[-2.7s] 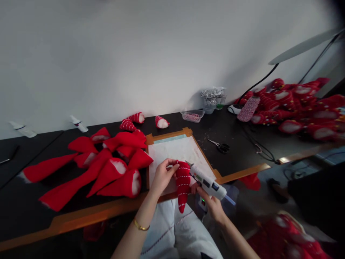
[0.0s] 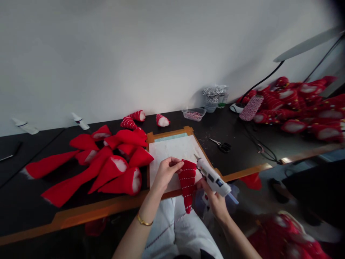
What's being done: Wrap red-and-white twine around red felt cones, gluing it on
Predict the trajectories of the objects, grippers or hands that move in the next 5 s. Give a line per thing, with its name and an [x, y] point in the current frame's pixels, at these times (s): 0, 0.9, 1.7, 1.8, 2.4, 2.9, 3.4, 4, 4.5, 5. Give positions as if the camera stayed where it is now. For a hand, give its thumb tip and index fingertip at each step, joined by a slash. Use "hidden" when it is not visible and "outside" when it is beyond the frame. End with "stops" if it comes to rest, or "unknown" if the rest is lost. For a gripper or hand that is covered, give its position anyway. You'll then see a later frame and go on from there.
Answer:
red felt cone with twine stripes: [188, 183] [191, 167] [191, 171] [192, 172] [192, 174] [192, 173] stops
white hot glue gun: [213, 179] [219, 178] [217, 178] [217, 176] [211, 175] [212, 175] [212, 175] [212, 174] [218, 174] [213, 169]
left hand: [185, 163]/[180, 163] [191, 154]/[186, 149] [187, 153]/[184, 153] [187, 154]/[184, 152] [186, 154]/[185, 155] [186, 151]/[187, 154] [188, 151]/[188, 154] [188, 151]/[187, 155] [191, 153]/[184, 155] [189, 154]/[179, 156]
right hand: [200, 182]/[200, 186] [207, 179]/[201, 183] [203, 179]/[197, 184] [204, 178]/[198, 184] [201, 178]/[197, 187] [201, 178]/[197, 187] [201, 177]/[198, 188] [201, 176]/[199, 188] [206, 175]/[203, 188] [204, 171]/[201, 183]

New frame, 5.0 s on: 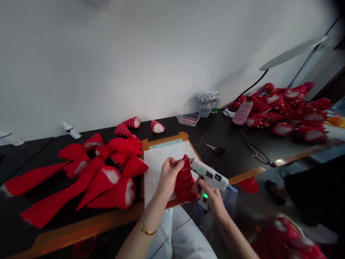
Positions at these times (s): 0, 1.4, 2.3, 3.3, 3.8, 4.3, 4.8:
red felt cone with twine stripes: [185, 182] [130, 126] stops
white hot glue gun: [209, 177] [200, 156] [199, 156] [196, 175] [194, 192] [195, 190] [197, 189]
stuffed red felt cone: [125, 145] hidden [171, 172] [171, 184] stops
right hand: [199, 179]/[197, 192] [203, 162]/[204, 158] [202, 163]/[202, 155] unknown

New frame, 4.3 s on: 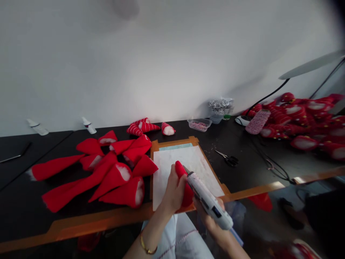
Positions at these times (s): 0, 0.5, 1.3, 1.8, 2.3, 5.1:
white hot glue gun: [208, 198] [210, 196] [210, 194] [210, 194] [211, 183] [219, 170]
stuffed red felt cone: [184, 186] [185, 185] [187, 187] [188, 187] [184, 178] [183, 175]
length of red-and-white twine: [182, 237] [182, 237] [182, 237] [182, 237] [182, 237] [191, 215]
left hand: [185, 173]/[185, 173] [188, 173]/[185, 162] [189, 173]/[187, 164] [189, 173]/[187, 164] [186, 168]/[181, 160] [195, 218]/[197, 214]

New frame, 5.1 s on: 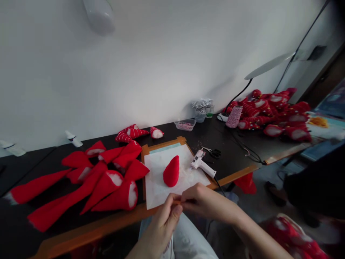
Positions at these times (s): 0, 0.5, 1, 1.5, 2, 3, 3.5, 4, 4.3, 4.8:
white hot glue gun: [201, 163] [201, 163] [201, 163] [201, 163] [201, 163] [201, 163] [198, 161] [195, 170] [191, 180] [190, 180]
stuffed red felt cone: [171, 173] [171, 173] [171, 173] [171, 173] [174, 178] [173, 181] stops
length of red-and-white twine: [179, 204] [178, 197] [177, 189] [174, 181] [160, 210] [160, 218] [160, 216] [158, 214] stops
left hand: [181, 204]/[185, 202] [181, 193]/[179, 204] [177, 189]/[178, 197] [172, 181]/[173, 184] [172, 162]/[170, 165] [169, 161]/[168, 165] [167, 161]/[166, 167] stops
right hand: [178, 209]/[184, 217] [179, 199]/[181, 202] [183, 192]/[181, 194] [181, 173]/[181, 170] [172, 165]/[169, 163] [173, 169]/[168, 165] [202, 168]/[203, 160] unknown

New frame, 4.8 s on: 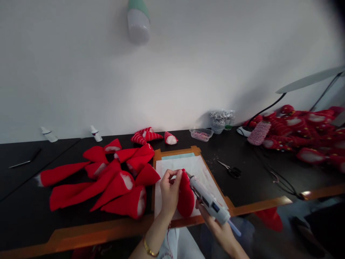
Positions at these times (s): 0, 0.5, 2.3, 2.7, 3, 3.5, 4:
white hot glue gun: [209, 201] [210, 200] [209, 199] [209, 200] [213, 188] [216, 178] [216, 178]
stuffed red felt cone: [185, 196] [185, 195] [186, 194] [186, 194] [185, 195] [190, 207] [190, 205]
length of red-and-white twine: [168, 233] [168, 236] [170, 235] [170, 235] [170, 234] [173, 243] [199, 180]
left hand: [181, 172]/[180, 177] [181, 171]/[179, 178] [182, 171]/[179, 178] [181, 171]/[179, 178] [181, 170]/[178, 177] [186, 176]/[184, 183] [197, 234]/[187, 203]
right hand: [199, 204]/[199, 206] [200, 204]/[199, 202] [198, 204]/[197, 203] [198, 204]/[197, 204] [205, 189]/[206, 189] [194, 196]/[192, 177] [198, 198]/[200, 182]

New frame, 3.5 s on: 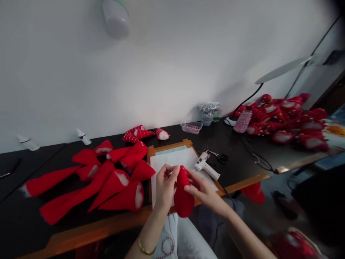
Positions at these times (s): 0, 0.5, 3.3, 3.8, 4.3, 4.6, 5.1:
stuffed red felt cone: [183, 194] [184, 192] [174, 169] [173, 168] [173, 171] [173, 173] [177, 179]
length of red-and-white twine: [170, 225] [190, 169] [186, 214] [184, 212] [182, 208] [180, 182] [183, 203]
left hand: [178, 167]/[176, 174] [191, 215]/[180, 191] [165, 154]/[177, 156] [180, 160]/[161, 146] unknown
right hand: [187, 183]/[183, 167] [190, 185]/[192, 172] [182, 176]/[186, 182] [177, 179]/[181, 184] [181, 177]/[181, 182] [177, 180]/[182, 184] [185, 178]/[188, 183]

